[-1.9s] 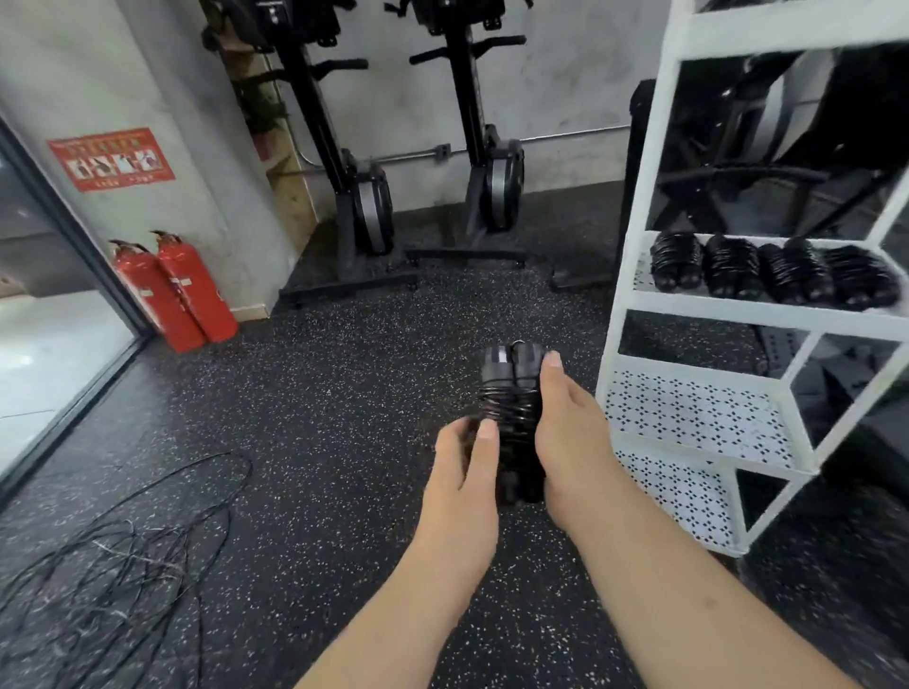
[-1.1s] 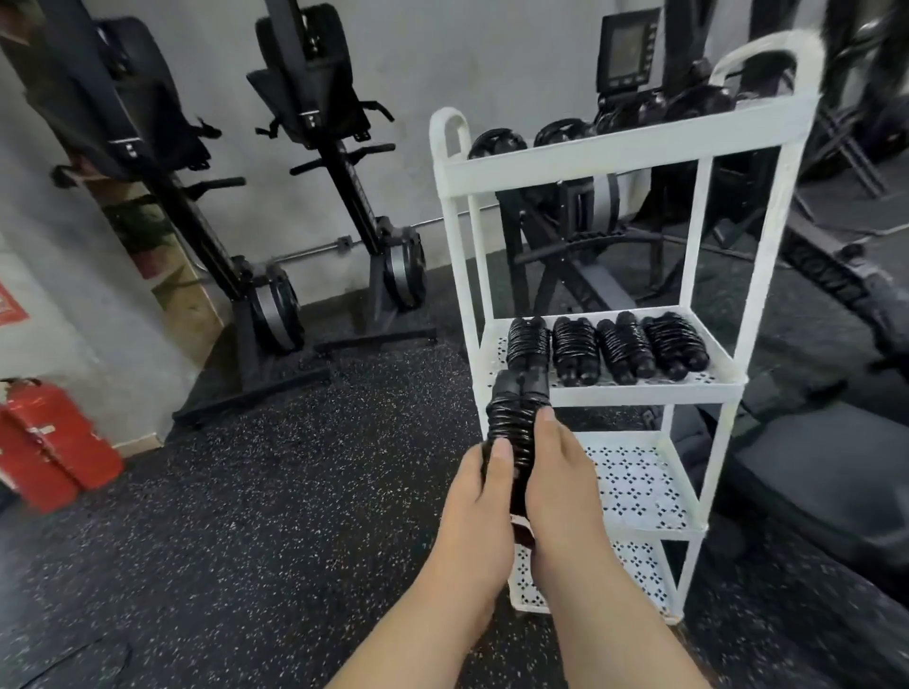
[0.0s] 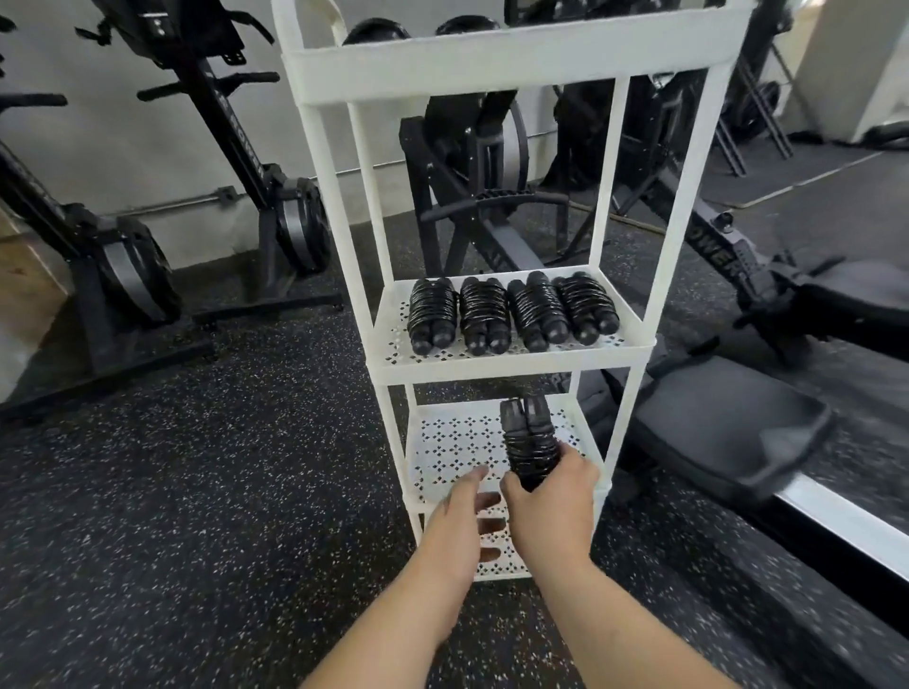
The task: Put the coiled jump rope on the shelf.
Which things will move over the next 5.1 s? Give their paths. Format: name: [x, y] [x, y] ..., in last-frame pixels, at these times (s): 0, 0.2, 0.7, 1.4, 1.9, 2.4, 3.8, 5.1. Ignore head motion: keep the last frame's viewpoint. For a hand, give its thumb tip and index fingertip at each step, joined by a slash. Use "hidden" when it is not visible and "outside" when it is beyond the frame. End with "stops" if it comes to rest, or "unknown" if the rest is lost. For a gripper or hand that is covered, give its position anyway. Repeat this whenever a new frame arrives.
coiled black jump rope: [530, 443] [548, 428] [563, 431] stops
left hand: [468, 471]/[490, 462] [470, 486]/[487, 481] [475, 526]/[489, 526] [439, 533]/[442, 527] outside/[146, 673] outside outside outside
right hand: [509, 469]/[543, 451] [536, 447]/[565, 444] [563, 443]/[576, 443] [528, 492]/[551, 438] [253, 624]/[302, 556] outside outside outside

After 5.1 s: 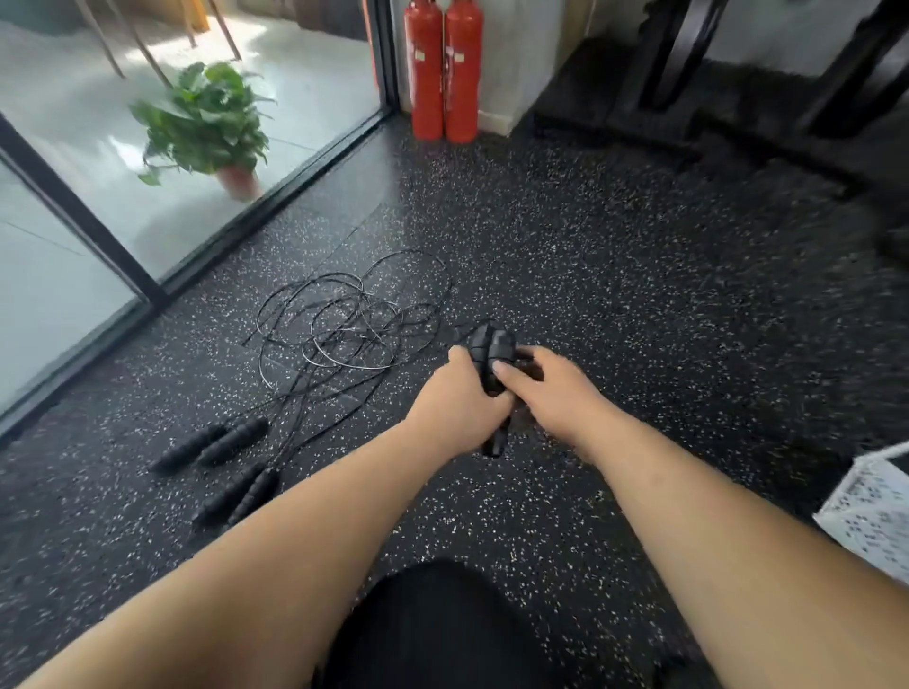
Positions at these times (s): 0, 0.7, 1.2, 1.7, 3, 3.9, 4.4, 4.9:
black jump rope with foam handles: [491, 384] outside outside [836, 412] [788, 437] [752, 413] [677, 329] [707, 366]
left hand: [507, 386]/[474, 376] outside outside [834, 467]/[813, 394] [790, 458]/[791, 392] [849, 420]/[826, 406] [727, 322]/[711, 304] [760, 362]/[740, 348]
right hand: [494, 366]/[502, 353] outside outside [847, 429]/[859, 404] [867, 448]/[860, 446] [804, 428]/[766, 412] [858, 389]/[844, 432] [898, 365]/[866, 405]

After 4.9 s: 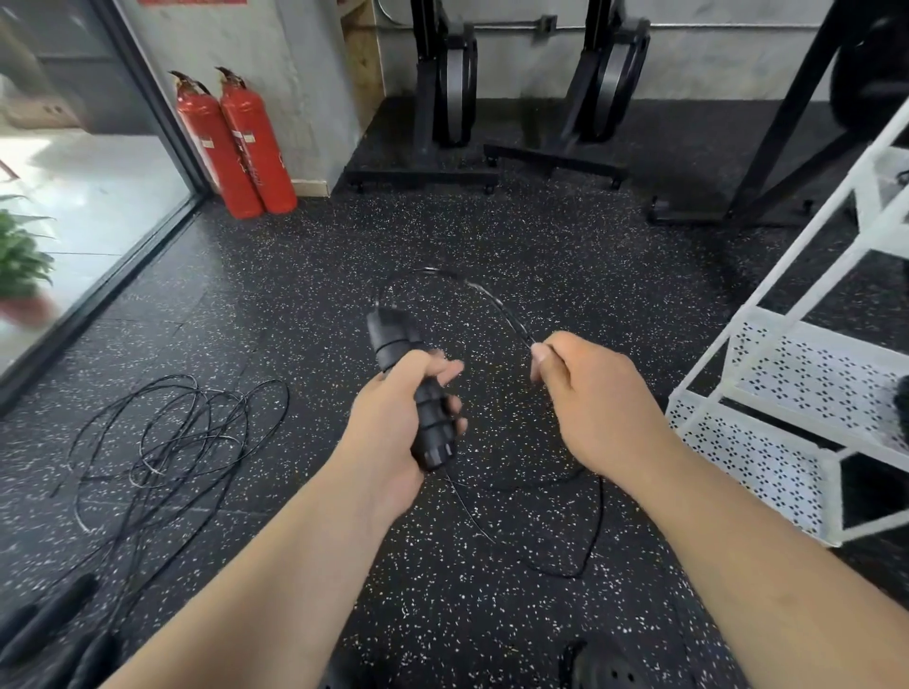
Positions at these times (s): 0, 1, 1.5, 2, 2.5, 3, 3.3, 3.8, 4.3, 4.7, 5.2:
black jump rope with foam handles: [413, 389] [472, 410] [388, 366] [421, 370] [476, 412] [434, 389] [437, 385] [479, 415] [416, 385] [424, 386] [483, 419]
left hand: [451, 372]/[445, 362] [513, 389]/[529, 362] [426, 339]/[440, 320] [464, 354]/[476, 326] [516, 397]/[534, 365] [475, 377]/[488, 340] [479, 377]/[497, 341] [518, 409]/[535, 372] [457, 371]/[462, 339] [461, 369]/[468, 342] [520, 409]/[537, 375]
right hand: [541, 343]/[539, 380] [513, 372]/[510, 395] [525, 354]/[528, 388] [526, 362]/[535, 395] [514, 374]/[524, 402] [523, 362]/[525, 390] [520, 374]/[531, 411] [520, 374]/[531, 407] [524, 366]/[526, 399] [519, 380]/[532, 413] [515, 378]/[517, 395]

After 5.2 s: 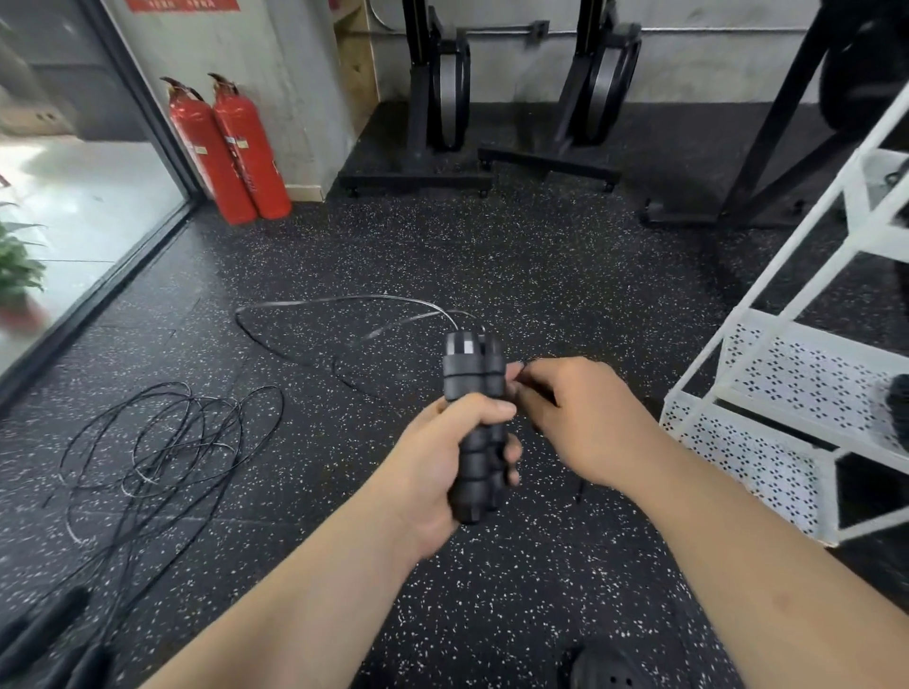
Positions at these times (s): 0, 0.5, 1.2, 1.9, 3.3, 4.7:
black jump rope with foam handles: [476, 425] [441, 408] [430, 406] [466, 413] [399, 394] [496, 421]
left hand: [512, 415]/[530, 380] [481, 394]/[495, 363] [434, 429]/[428, 389] [471, 440]/[474, 388] [430, 365]/[425, 362] [471, 455]/[471, 375]
right hand: [508, 383]/[509, 400] [508, 384]/[509, 409] [556, 378]/[559, 384] [527, 410]/[499, 356] [457, 402]/[441, 389] [498, 411]/[495, 425]

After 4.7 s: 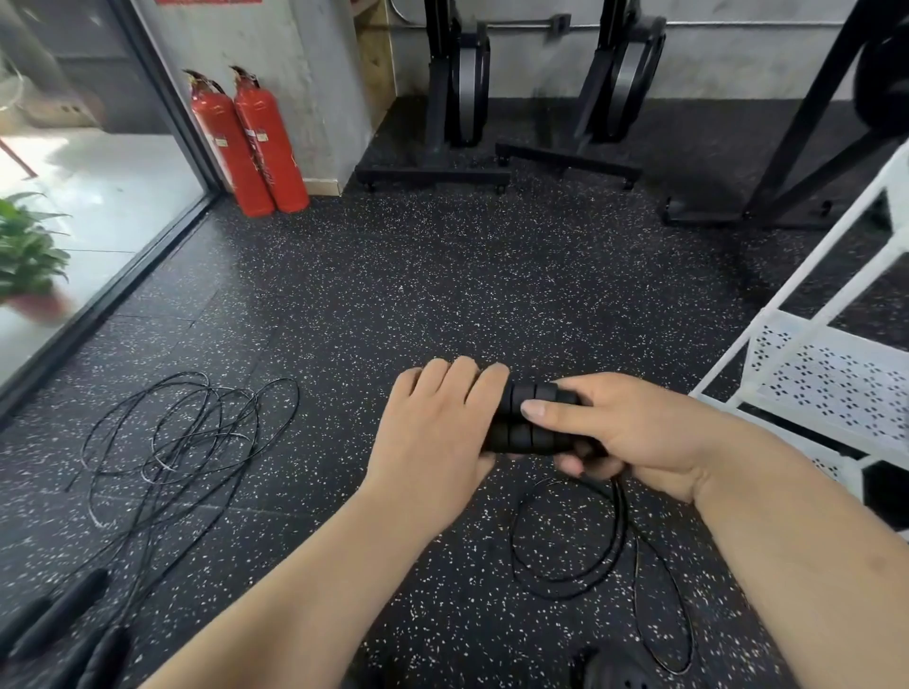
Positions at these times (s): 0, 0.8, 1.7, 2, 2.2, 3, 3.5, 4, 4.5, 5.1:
black jump rope with foam handles: [520, 419] [500, 413] [498, 458] [550, 502] [553, 476] [425, 394] [518, 484] [554, 497] [498, 405] [439, 425]
left hand: [493, 452]/[495, 371] [485, 443]/[471, 413] [473, 479]/[467, 442] [528, 515]/[526, 478] [537, 498]/[533, 458] [409, 417]/[393, 398] [483, 493]/[485, 463] [542, 509]/[541, 465] [505, 437]/[480, 412] [423, 448]/[407, 425]
right hand: [524, 409]/[520, 423] [536, 346]/[521, 420] [540, 418]/[531, 409] [551, 438]/[562, 438] [561, 408]/[567, 421] [472, 457]/[495, 480] [533, 422]/[539, 433] [552, 427]/[565, 444] [524, 417]/[510, 465] [480, 462]/[513, 483]

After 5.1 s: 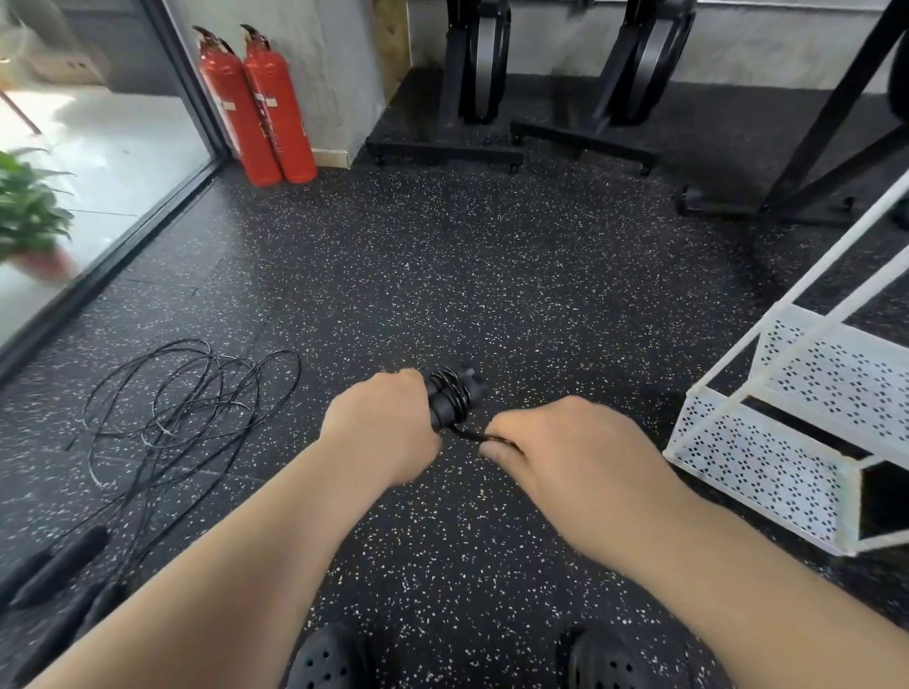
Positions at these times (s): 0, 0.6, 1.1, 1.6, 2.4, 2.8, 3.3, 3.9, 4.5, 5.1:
black jump rope with foam handles: [442, 399] [537, 468] [566, 460] [461, 370] [542, 485] [572, 451] [535, 382] [487, 395] [558, 481] [578, 492]
left hand: [423, 423]/[409, 399] [503, 472]/[511, 442] [554, 482]/[547, 436] [461, 399]/[436, 378] [537, 485]/[531, 459] [565, 501]/[562, 439] [536, 433]/[524, 377] [472, 420]/[457, 384] [525, 480]/[526, 453] [542, 486]/[554, 449]
right hand: [482, 438]/[514, 461] [532, 416]/[538, 417] [565, 399]/[569, 414] [503, 432]/[507, 444] [525, 446]/[542, 429] [568, 390]/[565, 409] [568, 398]/[566, 421] [503, 446]/[515, 446] [546, 474]/[558, 449] [574, 421]/[592, 403]

